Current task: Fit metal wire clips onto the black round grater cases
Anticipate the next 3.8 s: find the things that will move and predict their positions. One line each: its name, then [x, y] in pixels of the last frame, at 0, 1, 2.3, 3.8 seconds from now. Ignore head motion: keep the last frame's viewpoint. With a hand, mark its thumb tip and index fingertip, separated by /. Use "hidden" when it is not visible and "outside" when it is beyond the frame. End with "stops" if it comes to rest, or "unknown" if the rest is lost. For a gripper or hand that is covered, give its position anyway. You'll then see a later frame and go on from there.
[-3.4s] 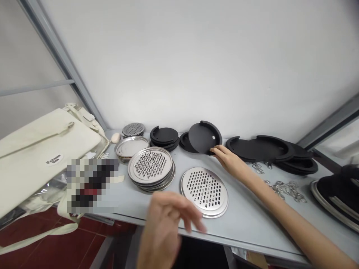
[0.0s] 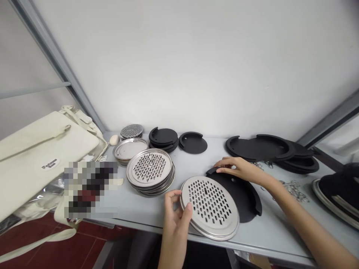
round perforated metal grater tin: [210, 207] [212, 199] [209, 194] [210, 189]
black round grater case: [236, 194] [226, 192] [218, 192] [216, 188]
left hand: [191, 200]/[180, 193] [208, 226]/[202, 194] [209, 222]/[204, 193] [209, 213]/[185, 181]
right hand: [218, 170]/[214, 170] [213, 170]/[210, 171] [214, 160]/[216, 172] [211, 159]/[206, 166]

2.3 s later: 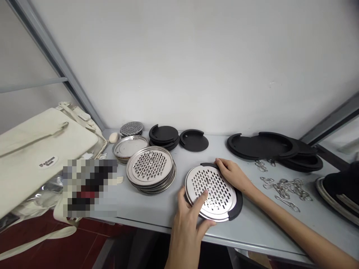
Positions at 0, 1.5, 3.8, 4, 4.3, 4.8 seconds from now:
metal wire clip: hidden hidden [258, 172] [251, 171] [250, 177] [248, 188]
left hand: [210, 220]/[206, 191] [211, 212]/[187, 180] [205, 211]/[200, 191] [205, 212]/[201, 191] [205, 211]/[201, 192] [203, 204]/[193, 190]
right hand: [215, 158]/[218, 170] [213, 157]/[207, 164] [263, 172]/[261, 168] [253, 172]/[250, 171] [232, 173]/[226, 174] [240, 179]/[221, 168]

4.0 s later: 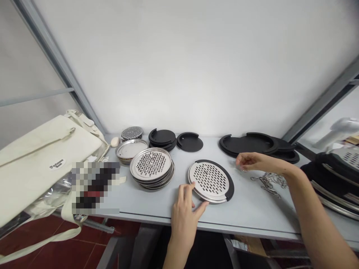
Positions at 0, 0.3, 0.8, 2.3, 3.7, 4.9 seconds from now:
round perforated metal grater tin: [209, 181] [209, 181] [207, 180] [203, 177] [203, 181] [207, 188]
black round grater case: [214, 180] [214, 180] [214, 179] [207, 175] [207, 180] [209, 185]
metal wire clip: [239, 166] [238, 170] [236, 178] [228, 171] [229, 175] hidden
left hand: [201, 202]/[197, 184] [201, 202]/[197, 185] [199, 194]/[190, 184] [192, 185]/[190, 195] [191, 182]/[192, 192] [195, 186]/[192, 200]
right hand: [240, 166]/[239, 166] [223, 167]/[218, 169] [228, 171]/[214, 164] [215, 157]/[213, 163] [212, 164]/[216, 168] [210, 168]/[208, 170]

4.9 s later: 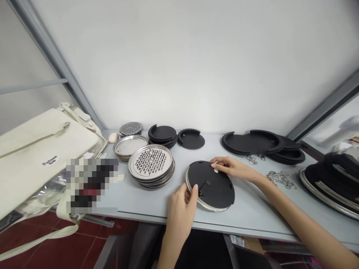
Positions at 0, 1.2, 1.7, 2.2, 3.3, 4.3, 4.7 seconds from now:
round perforated metal grater tin: [209, 188] [213, 194] [212, 189] [201, 177] [199, 175] stops
black round grater case: [211, 185] [213, 190] [212, 186] [200, 174] stops
metal wire clip: hidden [217, 162] [223, 168] [216, 171] [213, 183] [216, 184] [222, 167]
left hand: [197, 186]/[194, 201] [223, 234]/[222, 207] [225, 217]/[221, 191] [216, 190]/[209, 173] [209, 187]/[214, 189] [210, 189]/[207, 185] [194, 183]/[198, 186]
right hand: [212, 166]/[210, 168] [218, 158]/[213, 154] [223, 154]/[219, 155] [220, 161]/[214, 163] [218, 163]/[215, 168] [222, 182]/[225, 185] [228, 168]/[227, 171]

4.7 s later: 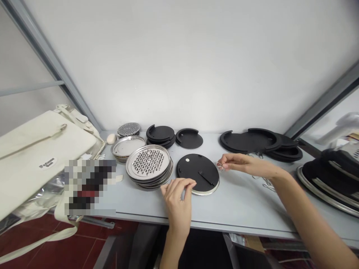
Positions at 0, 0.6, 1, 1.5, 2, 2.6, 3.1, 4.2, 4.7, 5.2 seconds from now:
round perforated metal grater tin: [198, 176] [198, 176] [198, 176] [194, 169] [197, 170] [201, 190] [202, 195] [202, 194] [200, 191] [202, 188]
black round grater case: [197, 173] [197, 173] [197, 173] [193, 166] [196, 167] [199, 187] [200, 192] [200, 191] [199, 188] [200, 186]
metal wire clip: [219, 167] [211, 163] [210, 156] [211, 154] [215, 152] [229, 186] [230, 186] [225, 197] [226, 183] [221, 181]
left hand: [191, 183]/[195, 186] [197, 185]/[202, 187] [206, 190]/[212, 193] [197, 185]/[200, 181] [195, 186]/[201, 175] [202, 200]/[209, 194] [208, 191]/[214, 192] [220, 194]/[229, 195] [212, 190]/[218, 185] [214, 191]/[218, 181]
right hand: [225, 167]/[224, 170] [216, 164]/[215, 167] [214, 156]/[213, 160] [217, 152]/[214, 154] [219, 150]/[223, 153] [238, 189]/[242, 191] [237, 187]/[239, 187] [231, 197]/[227, 203] [229, 184]/[229, 189] [223, 180]/[226, 189]

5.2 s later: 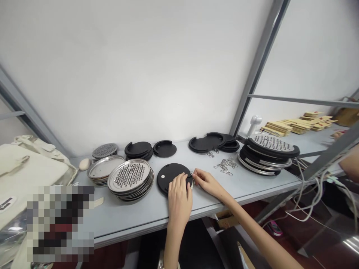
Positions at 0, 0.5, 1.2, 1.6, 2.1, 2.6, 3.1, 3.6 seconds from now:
round perforated metal grater tin: [176, 181] [176, 181] [176, 182] [177, 187] [177, 190] [176, 191] [175, 188] [175, 184]
black round grater case: [174, 179] [175, 180] [175, 180] [176, 185] [176, 189] [175, 189] [175, 186] [175, 183]
metal wire clip: [192, 176] [192, 175] [192, 176] [193, 178] [196, 185] [193, 188] [193, 185] [193, 180]
left hand: [187, 184]/[189, 176] [191, 186]/[191, 176] [190, 187]/[191, 177] [193, 193]/[192, 182] [192, 202]/[191, 188] [192, 202]/[191, 190] [191, 200]/[191, 186] [193, 190]/[192, 178]
right hand: [193, 174]/[196, 181] [192, 173]/[196, 180] [192, 176]/[199, 182] [193, 176]/[198, 183] [196, 180]/[203, 189] [193, 185]/[203, 193] [193, 183]/[201, 192] [192, 180]/[195, 188]

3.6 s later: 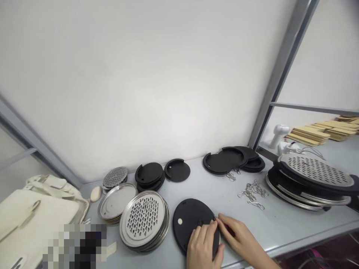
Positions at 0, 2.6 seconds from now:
left hand: [220, 240]/[217, 221] [204, 246]/[206, 228]

